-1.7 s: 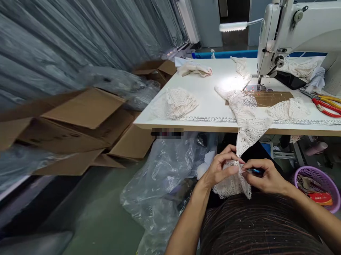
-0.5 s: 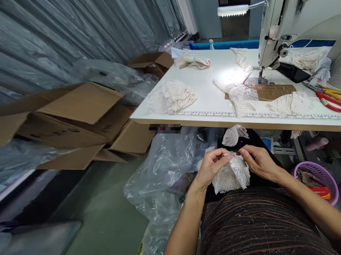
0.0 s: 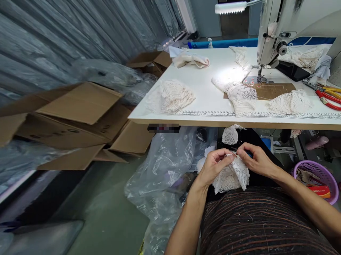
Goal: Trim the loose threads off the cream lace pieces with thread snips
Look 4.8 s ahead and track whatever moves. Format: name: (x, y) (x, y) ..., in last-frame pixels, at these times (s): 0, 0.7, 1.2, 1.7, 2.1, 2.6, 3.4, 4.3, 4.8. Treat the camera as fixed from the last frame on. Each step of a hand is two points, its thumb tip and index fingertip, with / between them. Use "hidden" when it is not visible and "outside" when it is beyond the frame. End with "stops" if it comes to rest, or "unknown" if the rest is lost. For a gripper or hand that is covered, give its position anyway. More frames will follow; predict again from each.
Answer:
blue-handled thread snips: (237, 152) (260, 139) (244, 159) (244, 161) (243, 165) (241, 160) (247, 158) (242, 154) (252, 174)
cream lace piece: (237, 170) (246, 148) (235, 169) (233, 170) (232, 171) (234, 169) (232, 169) hidden hidden
cream lace piece: (231, 135) (231, 135) (231, 135) (231, 135) (231, 135) (231, 135) (231, 135) (228, 152) (234, 180)
left hand: (238, 156)/(236, 160) (230, 167)/(231, 163) (235, 166)/(233, 167) (236, 164)/(230, 166) (235, 165)/(228, 164) (234, 161)/(228, 162) (232, 164)/(229, 152) (221, 149)/(221, 139) (232, 170)/(230, 169)
right hand: (232, 153)/(236, 158) (248, 141)/(251, 145) (233, 164)/(234, 166) (235, 165)/(235, 160) (231, 170)/(239, 168) (235, 163)/(245, 164) (237, 159)/(236, 161) (230, 154)/(227, 157) (238, 181)/(238, 185)

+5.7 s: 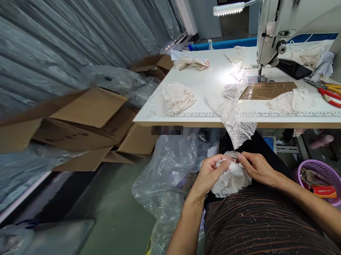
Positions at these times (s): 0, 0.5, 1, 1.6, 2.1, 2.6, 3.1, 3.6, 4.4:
blue-handled thread snips: (234, 158) (245, 153) (254, 155) (259, 155) (248, 153) (263, 140) (255, 142) (254, 152) (241, 151)
cream lace piece: (240, 130) (240, 130) (240, 130) (240, 130) (240, 130) (234, 139) (240, 163) (238, 158) (241, 166)
left hand: (233, 160)/(234, 163) (234, 159)/(234, 160) (247, 139)/(247, 139) (243, 136)/(243, 133) (238, 159)/(241, 163) (233, 130)/(229, 126) (234, 160)/(231, 167) (228, 138)/(230, 137) (239, 154)/(240, 155)
right hand: (236, 156)/(238, 168) (243, 151)/(243, 163) (255, 148)/(250, 160) (249, 152)/(249, 158) (248, 149)/(246, 159) (253, 137)/(250, 136) (244, 141)/(241, 145) (241, 152)/(242, 156) (242, 147)/(247, 160)

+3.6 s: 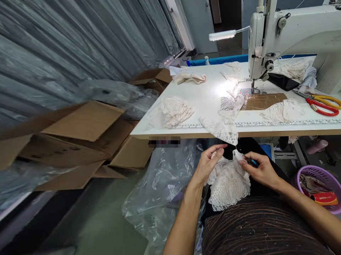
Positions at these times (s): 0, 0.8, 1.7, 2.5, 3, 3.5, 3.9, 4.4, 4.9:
blue-handled thread snips: (250, 161) (238, 161) (239, 158) (262, 148) (249, 161) (244, 169) (244, 175) (246, 171) (248, 166)
cream lace piece: (234, 169) (237, 176) (238, 177) (251, 163) (242, 179) (237, 182) (235, 183) (235, 182) (236, 179)
left hand: (225, 148)/(227, 146) (236, 163)/(238, 165) (239, 166)/(238, 170) (221, 171)/(221, 160) (240, 180)/(239, 183) (238, 179)/(236, 180) (237, 177)/(234, 178) (234, 173)/(227, 167) (233, 170)/(227, 160)
right hand: (239, 161)/(240, 166) (239, 157)/(244, 169) (236, 158)/(239, 166) (251, 153)/(252, 154) (237, 164)/(239, 166) (235, 173)/(234, 173) (237, 182)/(240, 179) (233, 175)/(241, 176) (235, 170)/(240, 170)

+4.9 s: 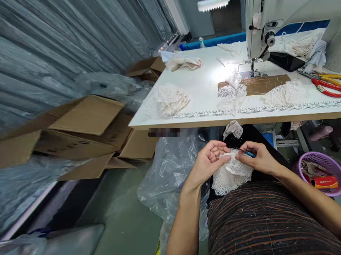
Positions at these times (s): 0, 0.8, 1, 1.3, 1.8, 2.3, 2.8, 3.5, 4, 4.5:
blue-handled thread snips: (247, 153) (251, 151) (255, 144) (253, 142) (243, 172) (236, 155) (238, 154) (241, 147) (251, 143) (247, 161)
cream lace piece: (233, 130) (233, 130) (234, 129) (232, 131) (228, 169) (228, 170) (227, 168) hidden hidden hidden
cream lace piece: (231, 100) (231, 100) (231, 100) (231, 100) (231, 100) (231, 100) (231, 100) (231, 100) (233, 135) (231, 170)
left hand: (232, 157)/(225, 147) (230, 155)/(229, 146) (237, 137)/(231, 128) (235, 140)/(233, 144) (230, 169)/(232, 159) (232, 162)/(232, 159) (231, 159)/(232, 162) (232, 138)/(227, 130) (237, 153)/(238, 153) (235, 158)/(234, 159)
right hand: (234, 157)/(239, 157) (241, 150)/(247, 153) (243, 140)/(249, 147) (241, 140)/(242, 142) (239, 178)/(230, 180) (236, 152)/(238, 167) (233, 151)/(236, 164) (242, 143)/(239, 155) (240, 144)/(239, 145) (239, 163)/(234, 163)

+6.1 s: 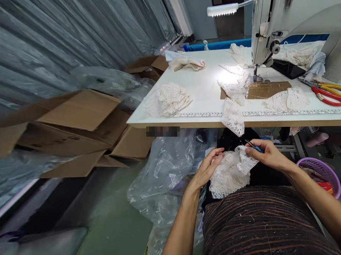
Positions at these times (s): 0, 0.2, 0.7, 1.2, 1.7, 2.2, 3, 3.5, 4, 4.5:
blue-handled thread snips: (254, 147) (266, 137) (239, 153) (242, 159) (240, 162) (242, 159) (245, 158) (245, 158) (247, 159) (248, 158)
cream lace piece: (245, 159) (252, 144) (234, 165) (234, 172) (233, 174) (231, 171) (234, 171) (232, 172) (234, 171) (231, 171)
left hand: (223, 155)/(225, 150) (226, 165)/(225, 157) (240, 172)/(238, 169) (230, 168)/(233, 168) (231, 164)/(227, 166) (228, 162)/(221, 161) (227, 159)/(221, 159) (226, 159)/(215, 156) (229, 172)/(226, 156) (225, 174)/(221, 154)
right hand: (242, 150)/(246, 154) (253, 138)/(256, 143) (229, 155)/(227, 155) (229, 163)/(230, 163) (230, 166)/(233, 164) (230, 162)/(232, 165) (233, 162)/(235, 164) (231, 161)/(234, 160) (235, 162)/(237, 165) (238, 161)/(241, 162)

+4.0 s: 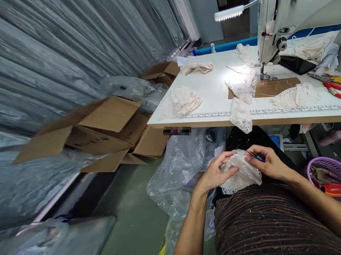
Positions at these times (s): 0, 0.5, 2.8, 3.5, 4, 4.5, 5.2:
blue-handled thread snips: (255, 156) (256, 155) (257, 148) (259, 148) (262, 149) (251, 160) (246, 149)
stack of cream lace pieces: (239, 177) (238, 173) hidden (180, 96) stops
cream lace piece: (241, 115) (241, 115) (241, 115) (241, 114) (225, 166) (237, 166) (240, 163)
right hand: (243, 158)/(245, 161) (246, 158)/(249, 159) (250, 149)/(250, 151) (250, 147)/(251, 151) (251, 149)/(252, 154) (237, 164)/(242, 169) (246, 142)/(243, 154)

